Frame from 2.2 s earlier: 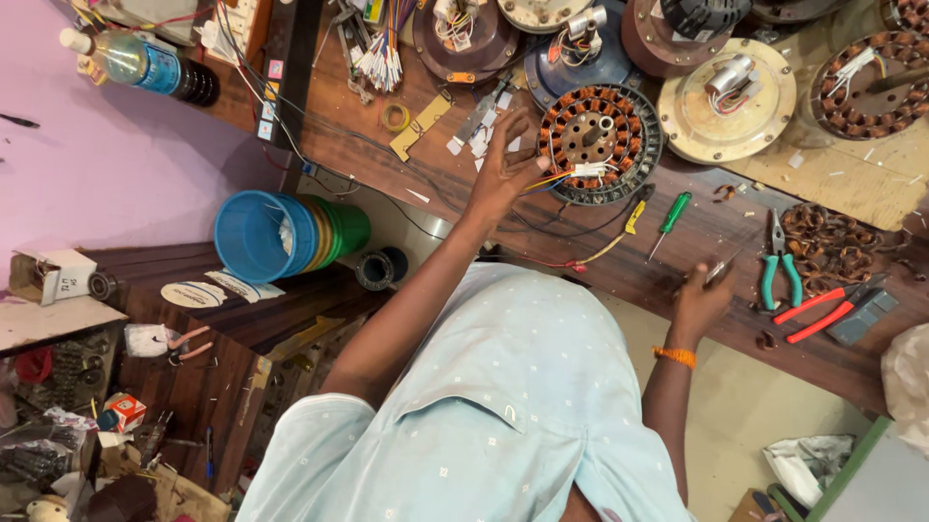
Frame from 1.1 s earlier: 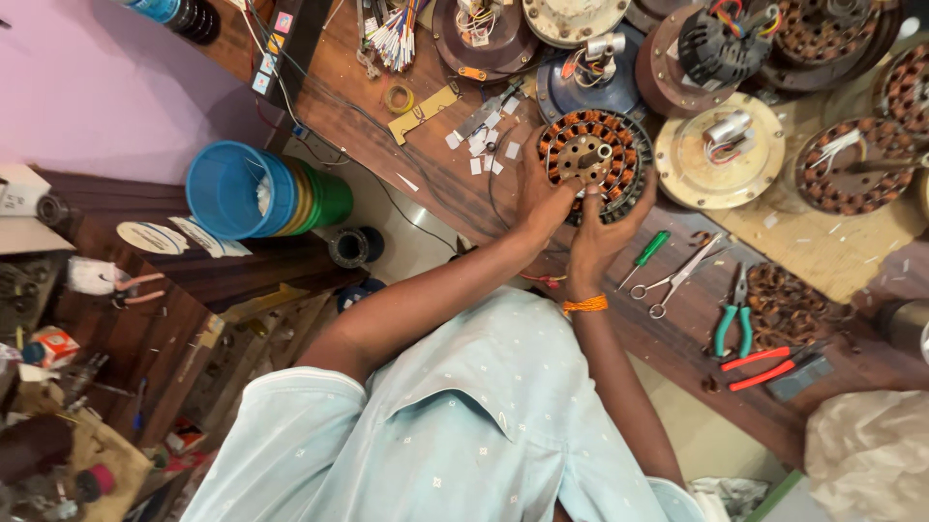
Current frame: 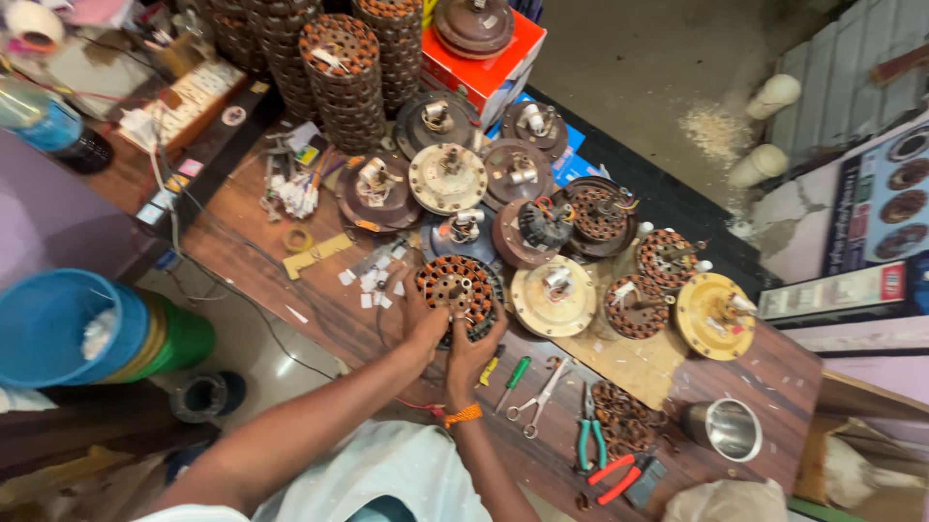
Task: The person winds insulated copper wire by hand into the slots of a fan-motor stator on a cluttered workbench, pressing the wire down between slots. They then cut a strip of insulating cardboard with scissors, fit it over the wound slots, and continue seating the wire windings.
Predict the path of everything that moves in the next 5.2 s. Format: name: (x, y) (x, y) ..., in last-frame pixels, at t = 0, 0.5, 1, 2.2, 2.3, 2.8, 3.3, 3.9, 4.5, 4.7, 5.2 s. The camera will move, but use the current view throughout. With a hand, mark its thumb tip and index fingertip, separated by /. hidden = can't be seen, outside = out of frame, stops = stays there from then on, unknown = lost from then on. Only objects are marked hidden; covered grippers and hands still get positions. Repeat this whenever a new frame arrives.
thin black insulating sleeve: hidden hidden hidden hidden (488, 314) (554, 347) (509, 367) (519, 358) (517, 352) (518, 351) (505, 362)
left hand: (452, 307)/(421, 266) (463, 309)/(430, 269) (452, 297)/(424, 266) (429, 268)/(436, 258) (446, 314)/(454, 304) (440, 348)/(453, 317) (468, 358)/(478, 350) (463, 362)/(471, 350) (465, 354)/(470, 341) (458, 359)/(462, 349) (444, 352)/(432, 341)
right hand: (457, 311)/(493, 299) (467, 313)/(500, 303) (496, 324)/(527, 314) (481, 349)/(493, 324) (471, 333)/(479, 315) (541, 342)/(532, 338) (491, 370)/(493, 361) (504, 358)/(500, 351) (500, 350)/(500, 346) (498, 349)/(499, 345) (486, 350)/(494, 343)

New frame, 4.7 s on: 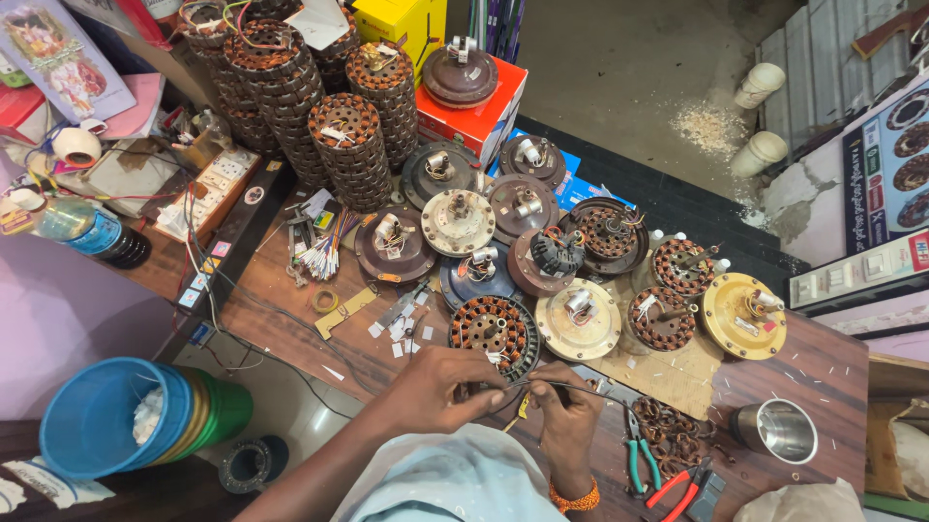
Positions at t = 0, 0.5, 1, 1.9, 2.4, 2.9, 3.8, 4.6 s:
thin black insulating sleeve: (553, 383) (543, 395) (558, 373) (524, 377) (548, 368) (551, 388) (554, 368) (560, 383)
left hand: (497, 400)/(499, 389) (482, 394)/(469, 385) (470, 381)/(472, 360) (487, 376)/(491, 376) (487, 383)/(490, 374) (490, 366)/(489, 367) (498, 370)/(490, 370) (486, 358)/(485, 349)

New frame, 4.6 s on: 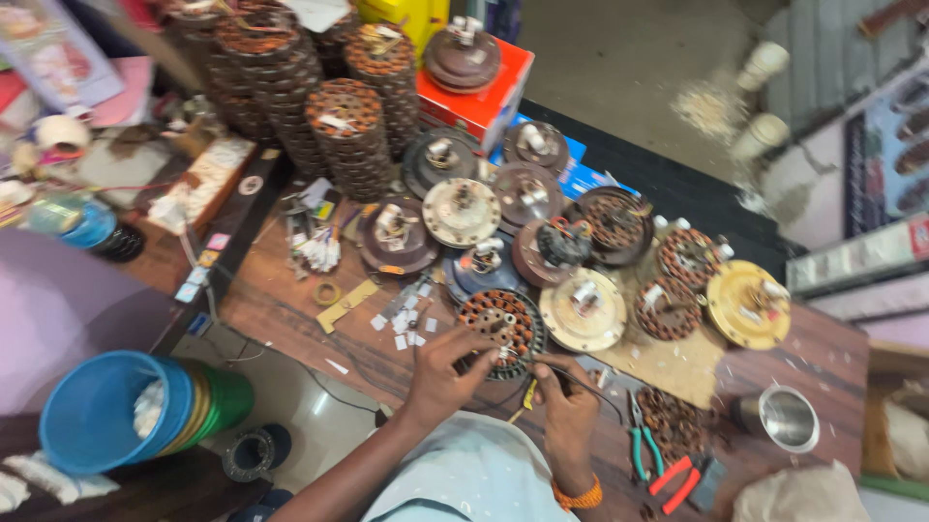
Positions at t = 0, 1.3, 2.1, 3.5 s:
thin black insulating sleeve: (568, 377) (621, 383) (632, 407) (577, 367)
left hand: (495, 355)/(494, 346) (444, 307)/(434, 291) (484, 300)/(497, 286) (402, 362)/(408, 353)
right hand: (542, 365)/(538, 359) (622, 381)/(609, 380) (642, 419)/(634, 424) (576, 359)/(579, 358)

